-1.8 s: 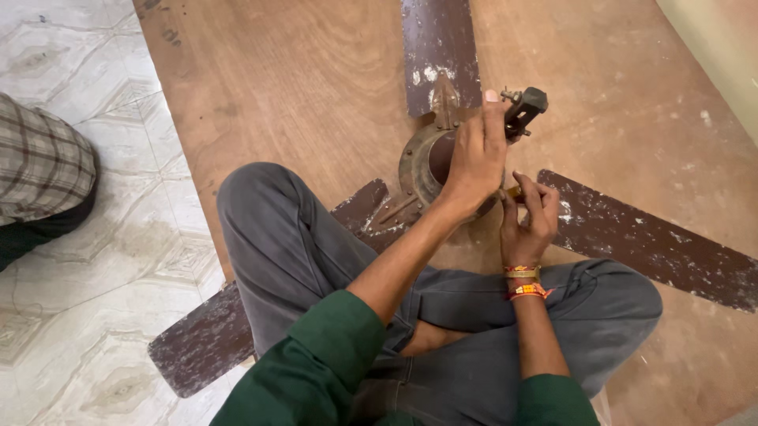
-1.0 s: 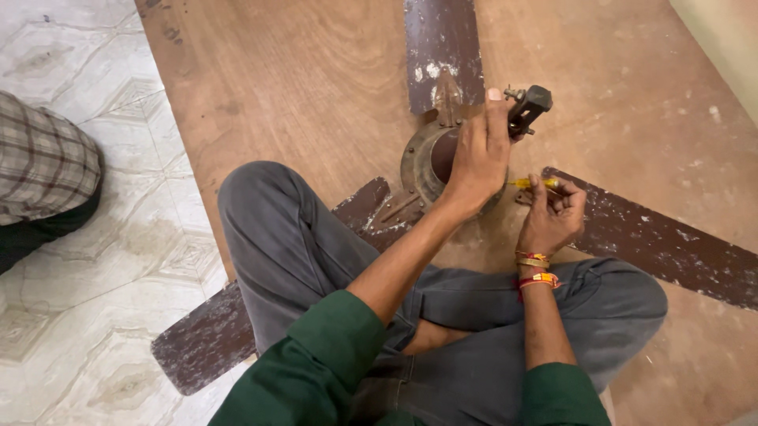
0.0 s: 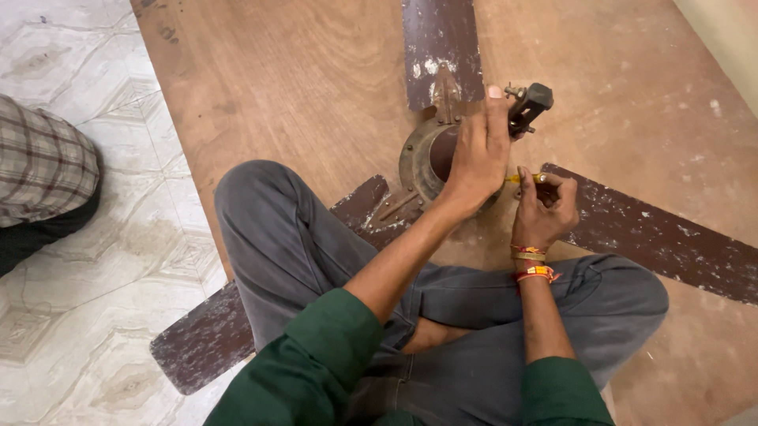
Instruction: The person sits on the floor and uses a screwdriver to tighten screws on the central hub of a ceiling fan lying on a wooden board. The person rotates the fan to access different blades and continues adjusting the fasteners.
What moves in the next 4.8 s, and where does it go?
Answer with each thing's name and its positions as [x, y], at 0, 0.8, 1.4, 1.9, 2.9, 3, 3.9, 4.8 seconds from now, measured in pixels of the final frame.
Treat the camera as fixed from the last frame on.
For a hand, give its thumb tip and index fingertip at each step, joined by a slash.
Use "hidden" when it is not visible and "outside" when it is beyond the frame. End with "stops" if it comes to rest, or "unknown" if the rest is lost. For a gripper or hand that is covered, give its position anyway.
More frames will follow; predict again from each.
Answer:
yellow screwdriver: [525, 179] [523, 178] [520, 176] [523, 175] [523, 174] [521, 174] [531, 175] [505, 195]
right hand: [525, 169]/[541, 178] [526, 176]/[541, 155] [527, 177]/[540, 153] [529, 175]/[548, 150] [530, 174]/[550, 149] [524, 172]/[535, 154] [538, 174]/[557, 150] [490, 194]/[505, 192]

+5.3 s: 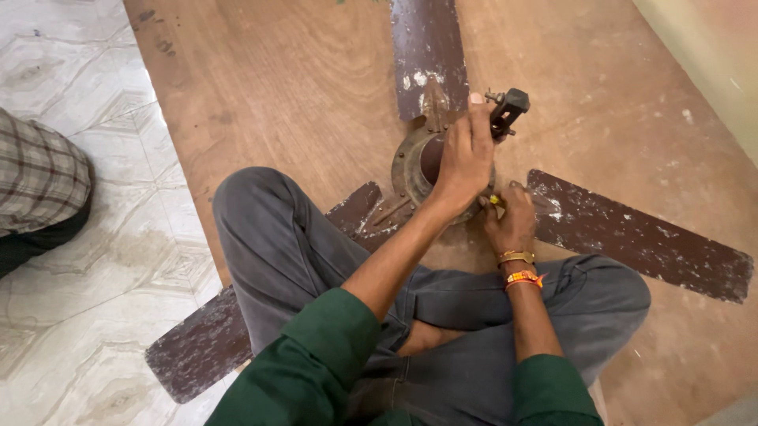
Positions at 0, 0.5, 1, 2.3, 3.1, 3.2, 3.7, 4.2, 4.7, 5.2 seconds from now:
yellow screwdriver: [494, 201] [489, 205] [486, 205] [492, 207] [516, 207] [519, 198] [502, 192] [503, 193] [505, 193] [512, 192]
left hand: [478, 101]/[497, 122] [477, 106]/[494, 119] [476, 101]/[493, 113] [477, 104]/[491, 107] [489, 119]/[491, 96] [481, 111]/[496, 117] [484, 104]/[501, 123] [483, 103]/[499, 120] [484, 106]/[500, 131] [483, 102]/[503, 128]
right hand: [483, 200]/[492, 193] [489, 205]/[486, 192] [495, 210]/[485, 190] [487, 204]/[493, 194] [505, 203]/[515, 205] [506, 194]/[514, 189] [503, 198]/[500, 177] [497, 194]/[501, 183] [495, 190]/[504, 178] [496, 184]/[507, 179]

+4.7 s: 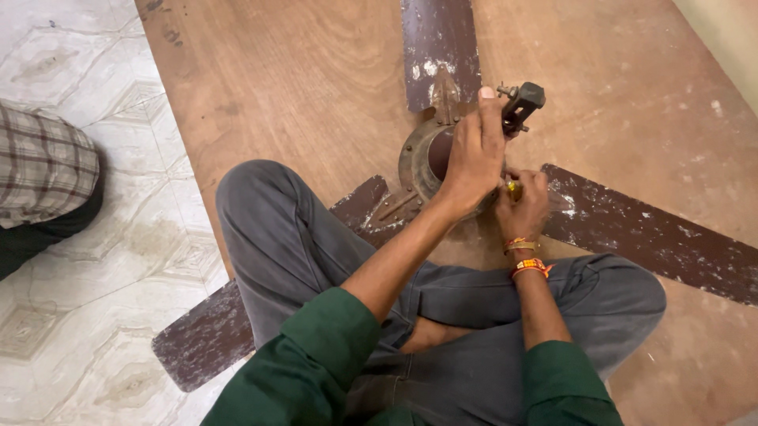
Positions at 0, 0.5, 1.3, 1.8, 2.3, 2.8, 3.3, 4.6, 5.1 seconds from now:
yellow screwdriver: [512, 187] [519, 186] [512, 187] [515, 189] [513, 187] [510, 188] [508, 188] [536, 206] [499, 214]
ceiling fan hub with downrod: [450, 164] [451, 163] [451, 162] [451, 163] [450, 161] [451, 163] [448, 163] [438, 167] [431, 166]
left hand: [489, 97]/[507, 123] [488, 93]/[509, 120] [490, 93]/[508, 110] [494, 98]/[508, 108] [491, 97]/[504, 105] [490, 95]/[506, 110] [488, 93]/[506, 110] [490, 102]/[502, 94] [476, 87]/[501, 122]
right hand: [501, 184]/[510, 172] [502, 178]/[514, 173] [506, 185]/[508, 174] [506, 187]/[515, 168] [503, 185]/[510, 170] [500, 185]/[513, 170] [508, 193]/[506, 171] [526, 213]/[535, 202] [497, 219]/[503, 211]

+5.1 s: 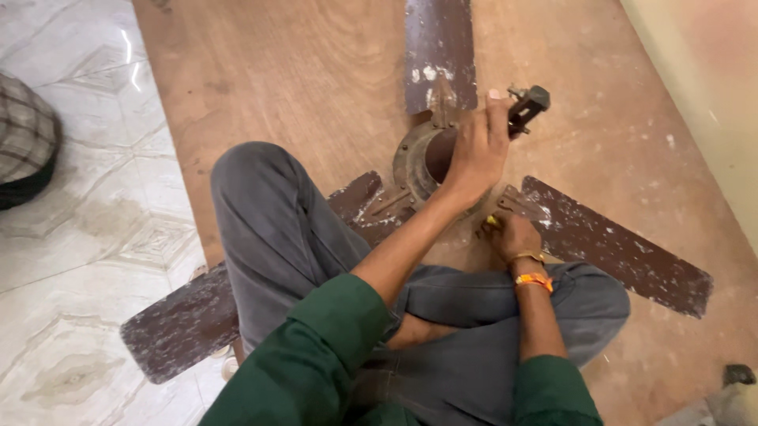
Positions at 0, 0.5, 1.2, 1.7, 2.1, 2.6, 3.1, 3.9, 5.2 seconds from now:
yellow screwdriver: [491, 221] [495, 231] [507, 258] stops
ceiling fan hub with downrod: [442, 167] [445, 171] [451, 171] [451, 172] [455, 170] [452, 173] [449, 173] [450, 168] [474, 175]
chipped brown fan blade: [609, 246] [609, 246] [609, 246] [614, 250] [615, 248] [611, 248] [619, 249] [600, 241] [638, 251]
left hand: [499, 95]/[513, 132] [508, 118]/[509, 101] [507, 116]/[514, 104] [510, 127]/[515, 107] [500, 103]/[514, 138] [510, 125]/[506, 101] [511, 116]/[505, 102] [504, 111]/[508, 103] [525, 113]/[526, 123]
right hand: [486, 226]/[492, 219] [496, 236]/[498, 226] [566, 216]/[584, 223] [591, 235]/[599, 247] [586, 232]/[589, 242] [575, 201]/[579, 206] [500, 207]/[515, 180] [491, 204]/[501, 177] [466, 212]/[466, 207]

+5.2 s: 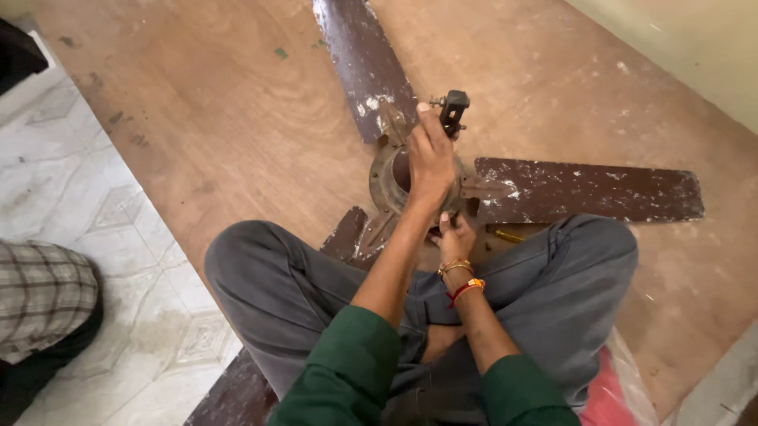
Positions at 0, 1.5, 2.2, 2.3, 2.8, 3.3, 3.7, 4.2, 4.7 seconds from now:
chipped brown fan blade: [585, 192] [593, 191] [587, 185] [585, 184] [583, 179] [582, 179] [574, 176] stops
left hand: [432, 113]/[444, 119] [413, 110]/[436, 118] [412, 106]/[437, 112] [417, 106]/[434, 107] [413, 100]/[444, 117] [416, 98]/[444, 118] [431, 108]/[428, 100] [412, 100]/[436, 108] [417, 106]/[437, 115]
right hand: [442, 212]/[442, 208] [495, 206]/[490, 213] [500, 205]/[494, 212] [499, 205]/[494, 212] [498, 202]/[493, 208] [498, 202]/[492, 208] [475, 228]/[472, 225] stops

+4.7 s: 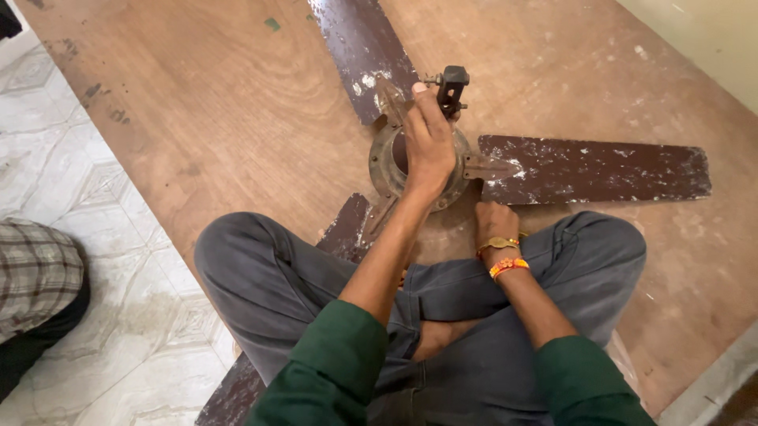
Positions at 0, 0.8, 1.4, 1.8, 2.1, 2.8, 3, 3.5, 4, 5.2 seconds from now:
left hand: [429, 92]/[449, 101] [442, 106]/[447, 100] [457, 112]/[446, 90] [444, 105]/[448, 103] [456, 110]/[448, 92] [450, 109]/[458, 115] [450, 107]/[460, 112] [456, 113]/[454, 101] [436, 99]/[453, 105] [446, 105]/[448, 96]
right hand: [485, 216]/[483, 217] [475, 177]/[474, 169] [472, 177]/[473, 172] [474, 174]/[477, 171] [474, 174]/[477, 168] [477, 178]/[473, 172] [477, 179]/[474, 172] [471, 179]/[478, 169] [471, 174]/[481, 177] [466, 179]/[473, 168]

